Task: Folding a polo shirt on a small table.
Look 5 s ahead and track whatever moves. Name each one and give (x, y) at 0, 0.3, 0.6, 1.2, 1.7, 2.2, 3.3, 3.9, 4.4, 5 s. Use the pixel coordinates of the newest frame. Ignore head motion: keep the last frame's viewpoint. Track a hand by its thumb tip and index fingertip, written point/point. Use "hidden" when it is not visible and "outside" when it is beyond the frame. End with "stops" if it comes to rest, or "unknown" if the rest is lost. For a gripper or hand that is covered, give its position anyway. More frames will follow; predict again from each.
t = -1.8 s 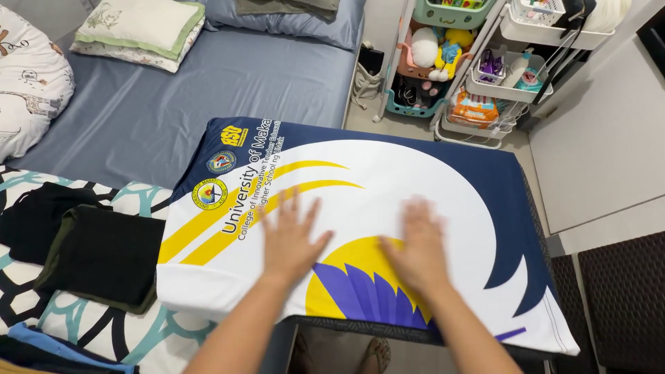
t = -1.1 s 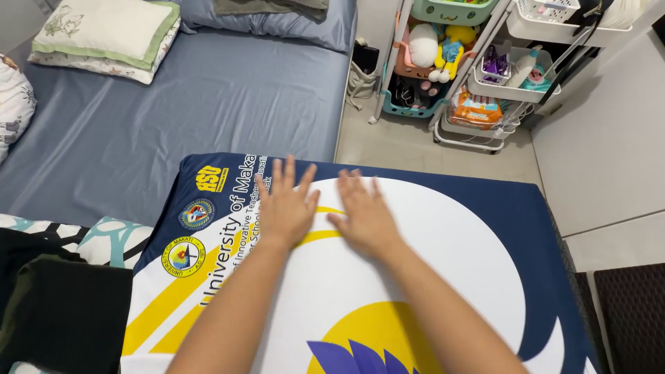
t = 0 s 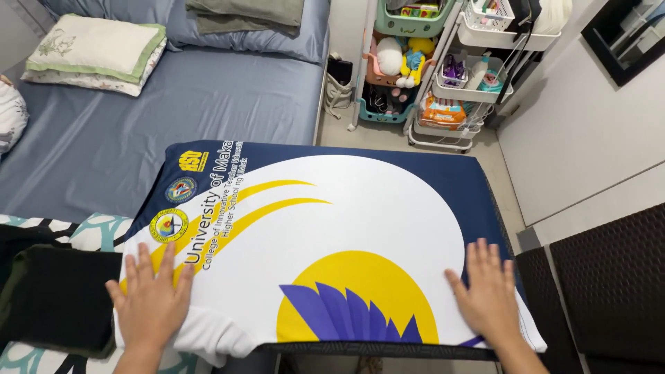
navy and white printed polo shirt: (327, 244) (329, 240) (328, 236) (341, 270) (334, 260) (350, 247) (322, 243) (325, 247) (305, 247) (336, 246)
left hand: (191, 268)/(170, 244) (144, 282)/(119, 264) (146, 263)/(125, 246) (122, 360)/(133, 351) (250, 191)/(252, 175) (282, 145)/(277, 143) (382, 236)/(379, 206) (202, 183)/(187, 180) (191, 173)/(182, 174) (277, 176)/(283, 159)
right hand: (447, 270)/(475, 243) (475, 259)/(499, 241) (476, 251)/(514, 240) (523, 328)/(549, 329) (481, 193)/(499, 178) (483, 162)/(487, 157) (426, 250)/(444, 211) (364, 177)/(385, 147) (178, 213)/(197, 172) (363, 175)/(375, 148)

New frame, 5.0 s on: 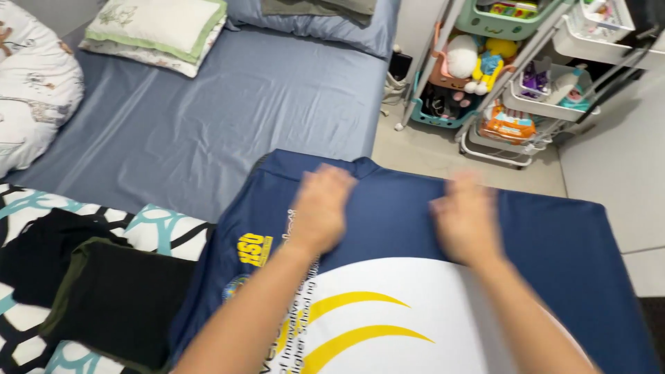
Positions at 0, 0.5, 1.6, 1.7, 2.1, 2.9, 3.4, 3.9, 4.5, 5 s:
navy and white printed polo shirt: (390, 280) (390, 280) (390, 280) (390, 280) (390, 278) (386, 288) (379, 293) (375, 292) (396, 287) (399, 273)
left hand: (343, 200)/(350, 180) (391, 218)/(387, 189) (288, 283)/(263, 249) (335, 280)/(318, 243) (231, 209)/(218, 186) (286, 199)/(255, 183) (286, 197)/(287, 186) (305, 218)/(286, 185) (286, 205)/(271, 195) (254, 112)/(264, 107)
right hand: (438, 206)/(455, 176) (561, 217)/(594, 200) (501, 297)/(544, 267) (398, 312)/(426, 262) (439, 192)/(471, 170) (353, 199)/(368, 194) (317, 221)/(314, 191) (328, 189)/(350, 154) (547, 226)/(555, 192) (555, 216)/(562, 204)

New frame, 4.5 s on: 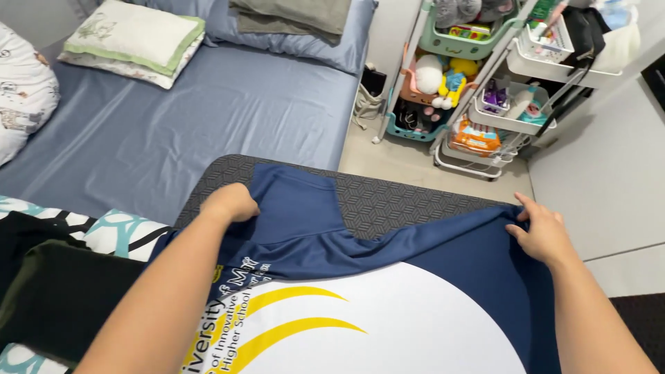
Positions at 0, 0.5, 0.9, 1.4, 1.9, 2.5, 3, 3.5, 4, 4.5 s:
navy and white printed polo shirt: (369, 291) (373, 275) (361, 273) (364, 307) (367, 317) (365, 311) (365, 293) (364, 296) (359, 308) (371, 304)
left hand: (257, 209)/(244, 200) (225, 120)/(236, 115) (166, 162)/(168, 168) (184, 297)/(161, 282) (183, 274)/(157, 260) (194, 208)/(205, 213) (214, 176)/(216, 183) (206, 265)/(203, 218) (203, 223)/(206, 210) (210, 206)/(202, 186)
right hand: (510, 229)/(517, 196) (517, 219)/(524, 207) (592, 248)/(598, 261) (563, 302)/(573, 294) (554, 298)/(568, 295) (561, 266)/(567, 250) (550, 232)/(565, 227) (547, 283)/(559, 257) (557, 246)/(562, 241) (558, 240)/(577, 235)

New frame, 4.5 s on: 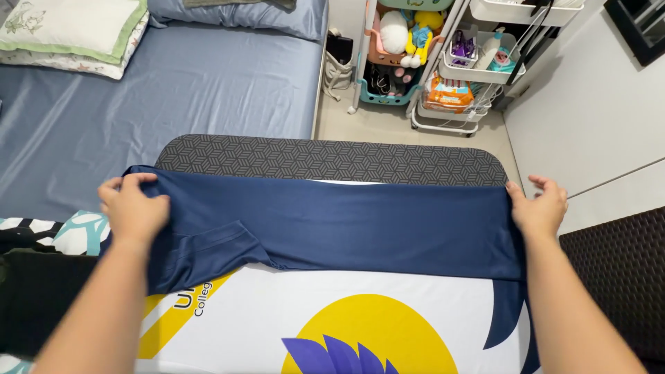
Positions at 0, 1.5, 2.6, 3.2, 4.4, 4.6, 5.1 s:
navy and white printed polo shirt: (332, 270) (324, 276) (314, 269) (316, 268) (316, 268) (324, 270) (301, 277)
left hand: (160, 197)/(148, 177) (161, 273)/(156, 262) (191, 228)/(151, 181) (382, 224)/(364, 185) (269, 231)/(239, 197) (185, 229)/(177, 207) (172, 282)/(159, 259)
right hand: (510, 187)/(527, 180) (249, 262)/(239, 228) (445, 215)/(471, 181) (449, 235)/(478, 196) (410, 240)/(434, 195) (331, 241)/(344, 196) (242, 260)/(246, 243)

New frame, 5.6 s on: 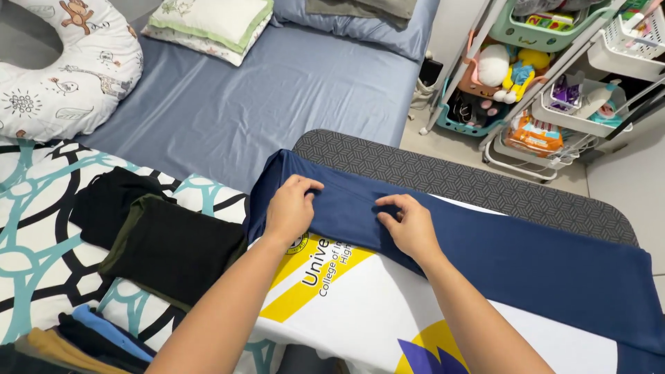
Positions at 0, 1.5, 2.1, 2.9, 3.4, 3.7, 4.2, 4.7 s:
navy and white printed polo shirt: (426, 280) (444, 274) (450, 245) (451, 265) (470, 240) (454, 219) (448, 211) (458, 218)
left hand: (314, 197)/(318, 184) (297, 160)/(307, 155) (397, 197)/(388, 158) (271, 300)/(238, 286) (282, 161)/(284, 164) (302, 172)/(282, 156) (398, 188)/(410, 172) (506, 256)/(502, 218)
right hand: (379, 216)/(384, 195) (623, 258)/(631, 255) (528, 228)/(551, 196) outside/(601, 361) outside (614, 252)/(636, 240) (622, 257)/(625, 247) (501, 251)/(513, 221)

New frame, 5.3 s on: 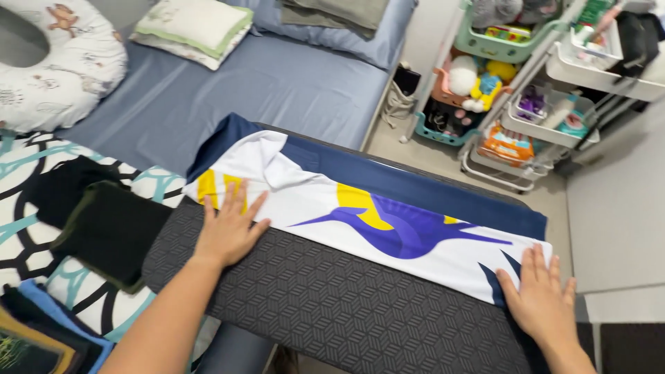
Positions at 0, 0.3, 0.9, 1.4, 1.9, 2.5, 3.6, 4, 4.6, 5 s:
navy and white printed polo shirt: (369, 208) (364, 210) (342, 204) (344, 205) (351, 208) (355, 208) (358, 212) (347, 202) (347, 205) (307, 195)
left hand: (268, 222)/(264, 191) (210, 207)/(204, 190) (206, 191)/(198, 181) (241, 173)/(253, 177) (244, 179)/(251, 181) (234, 163)/(233, 150) (272, 197)/(267, 166) (427, 250)/(423, 215) (442, 235)/(433, 211) (377, 179)/(385, 179)
right hand: (500, 274)/(531, 250) (418, 220)/(429, 187) (271, 160)/(279, 152) (294, 133)/(293, 130) (301, 199)/(321, 197) (298, 195)/(304, 182) (429, 247)/(469, 224) (508, 256)/(536, 248) (500, 245)/(515, 235) (395, 222)/(401, 182)

